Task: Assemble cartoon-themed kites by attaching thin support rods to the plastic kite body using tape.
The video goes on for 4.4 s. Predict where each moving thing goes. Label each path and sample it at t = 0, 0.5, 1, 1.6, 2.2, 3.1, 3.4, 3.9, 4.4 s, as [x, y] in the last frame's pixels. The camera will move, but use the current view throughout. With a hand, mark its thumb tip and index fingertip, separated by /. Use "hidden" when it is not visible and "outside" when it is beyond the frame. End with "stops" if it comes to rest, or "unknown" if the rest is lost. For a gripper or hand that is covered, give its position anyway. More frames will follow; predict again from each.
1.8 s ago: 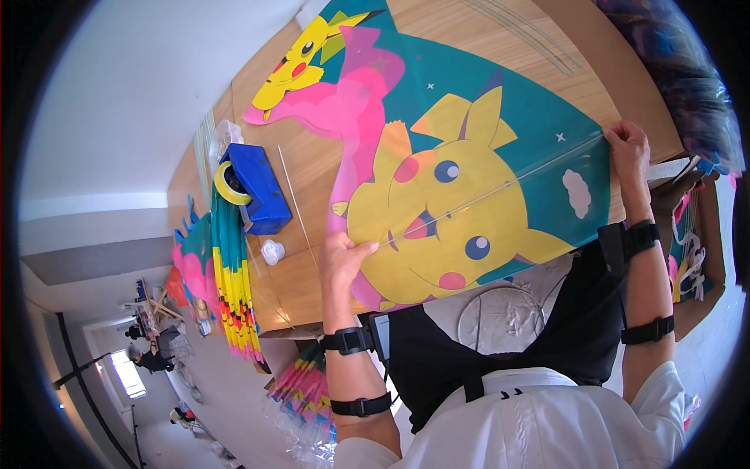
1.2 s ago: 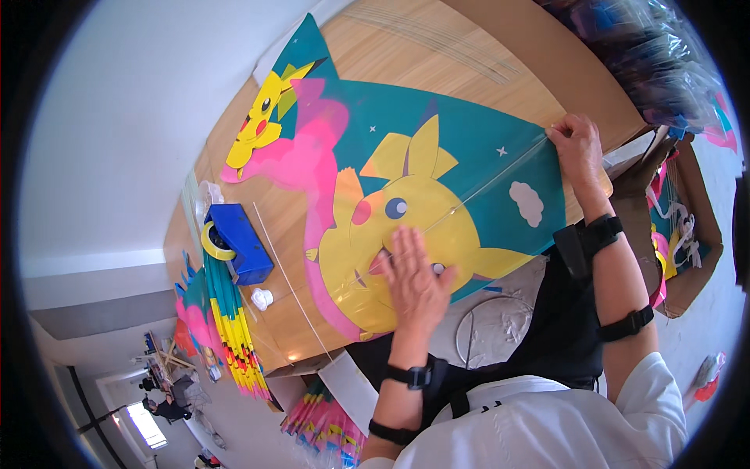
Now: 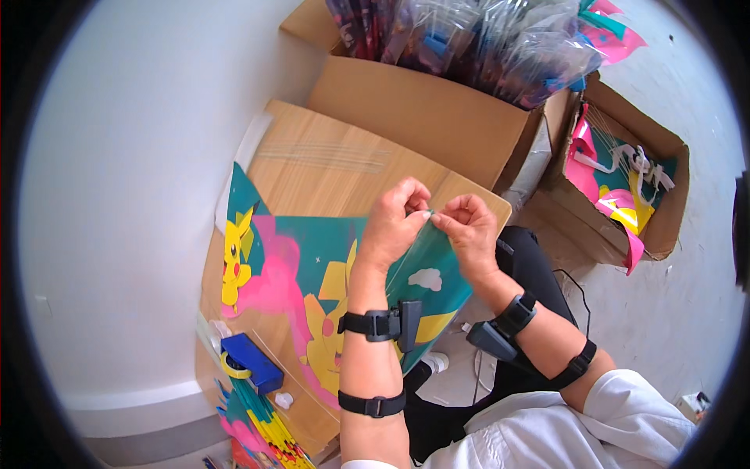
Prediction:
teal and pink Pikachu kite: [346, 293] [353, 294] [347, 290] [345, 291] [359, 306] [349, 322] [346, 318] [341, 335] [357, 323]
left hand: [428, 211]/[426, 199] [426, 215]/[432, 202] [423, 215]/[425, 206] [421, 218]/[412, 220] [416, 356]/[383, 339] [308, 300]/[303, 300] [275, 277]/[273, 287] [304, 339]/[288, 319] [258, 386]/[259, 384]
right hand: [438, 213]/[450, 205] [439, 223]/[437, 211] [434, 221]/[436, 214] [429, 212]/[430, 222] [415, 297]/[394, 308] [417, 257]/[421, 265] [418, 252]/[419, 260] [428, 248]/[431, 252] [437, 238]/[439, 239]

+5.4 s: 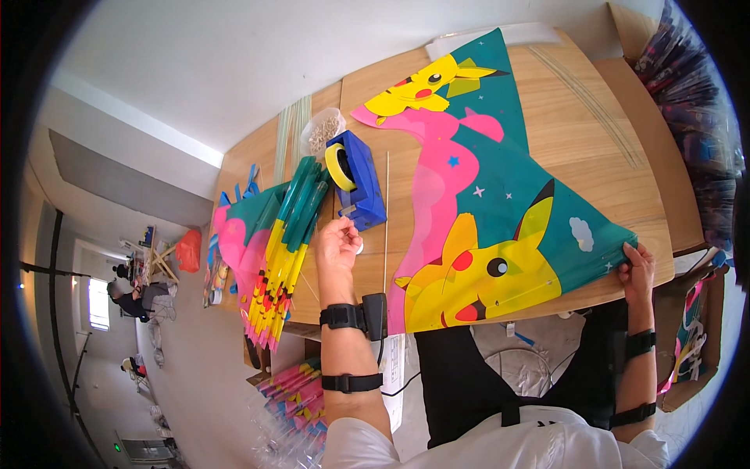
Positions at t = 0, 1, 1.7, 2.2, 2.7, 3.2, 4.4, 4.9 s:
teal and pink Pikachu kite: [498, 234] [555, 251] [575, 224] [573, 221] [581, 216] [589, 246] [589, 257] [592, 257]
left hand: [344, 217]/[343, 219] [602, 226]/[600, 223] [631, 233]/[630, 232] [633, 213]/[628, 207] [634, 243]/[630, 238] [615, 244]/[610, 235] [632, 284]/[629, 281] [630, 287]/[627, 282]
right hand: [628, 243]/[628, 247] [622, 248]/[621, 243] [625, 246]/[622, 246] [629, 244]/[625, 251] [632, 244]/[629, 247] [643, 239]/[638, 243] [643, 273]/[639, 276] [646, 268]/[641, 283]

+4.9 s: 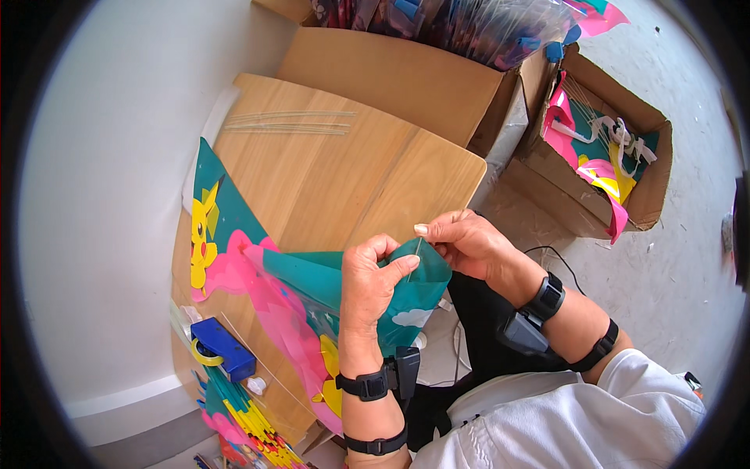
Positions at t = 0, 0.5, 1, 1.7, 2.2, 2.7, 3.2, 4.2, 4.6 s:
teal and pink Pikachu kite: [325, 305] [324, 306] [324, 306] [326, 306] [323, 320] [320, 302] [219, 330] [221, 415] [221, 415]
left hand: [416, 260]/[404, 263] [415, 259]/[404, 263] [413, 259]/[404, 263] [412, 257]/[403, 259] [353, 258]/[345, 260] [385, 364]/[364, 348] [246, 393]/[232, 386] [244, 414]/[237, 412] [266, 381]/[263, 384]
right hand: [416, 225]/[427, 240] [417, 230]/[423, 243] [417, 235]/[426, 238] [415, 248]/[432, 244] [432, 223]/[440, 233] [432, 245]/[437, 245] [412, 221]/[415, 229] [376, 278]/[382, 284] [376, 282]/[379, 288]

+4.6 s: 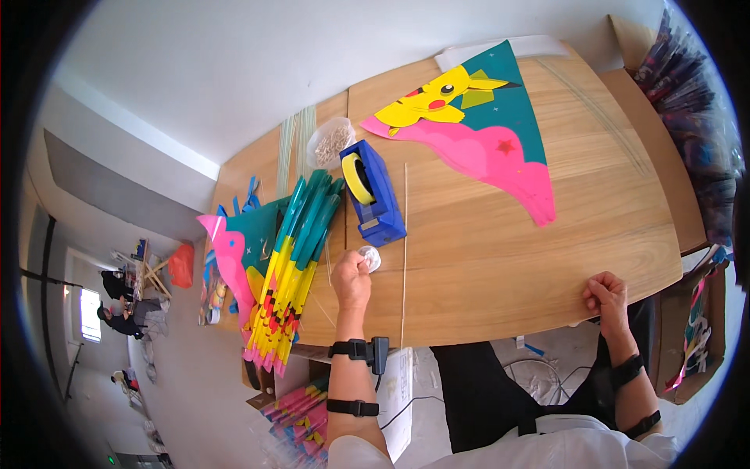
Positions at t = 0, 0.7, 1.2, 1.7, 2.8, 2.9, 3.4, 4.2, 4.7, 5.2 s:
teal and pink Pikachu kite: [475, 123] [471, 122] [473, 119] [526, 158] [551, 224] [559, 220] [554, 216] [547, 257] [575, 239] [573, 241]
left hand: [366, 263]/[361, 263] [531, 197]/[525, 196] [499, 156]/[499, 159] [568, 272]/[568, 263] [561, 244]/[552, 225] [566, 283]/[569, 237] [552, 259]/[553, 242] [536, 146]/[538, 139] [629, 240]/[642, 216] [636, 202]/[636, 170]
right hand: [593, 280]/[591, 285] [580, 294]/[578, 297] [575, 294]/[574, 300] [589, 256]/[571, 277] [581, 365]/[587, 348] [581, 343]/[590, 316] [559, 329]/[563, 323] [561, 367]/[556, 363] [617, 283]/[629, 264] [605, 277]/[634, 246]

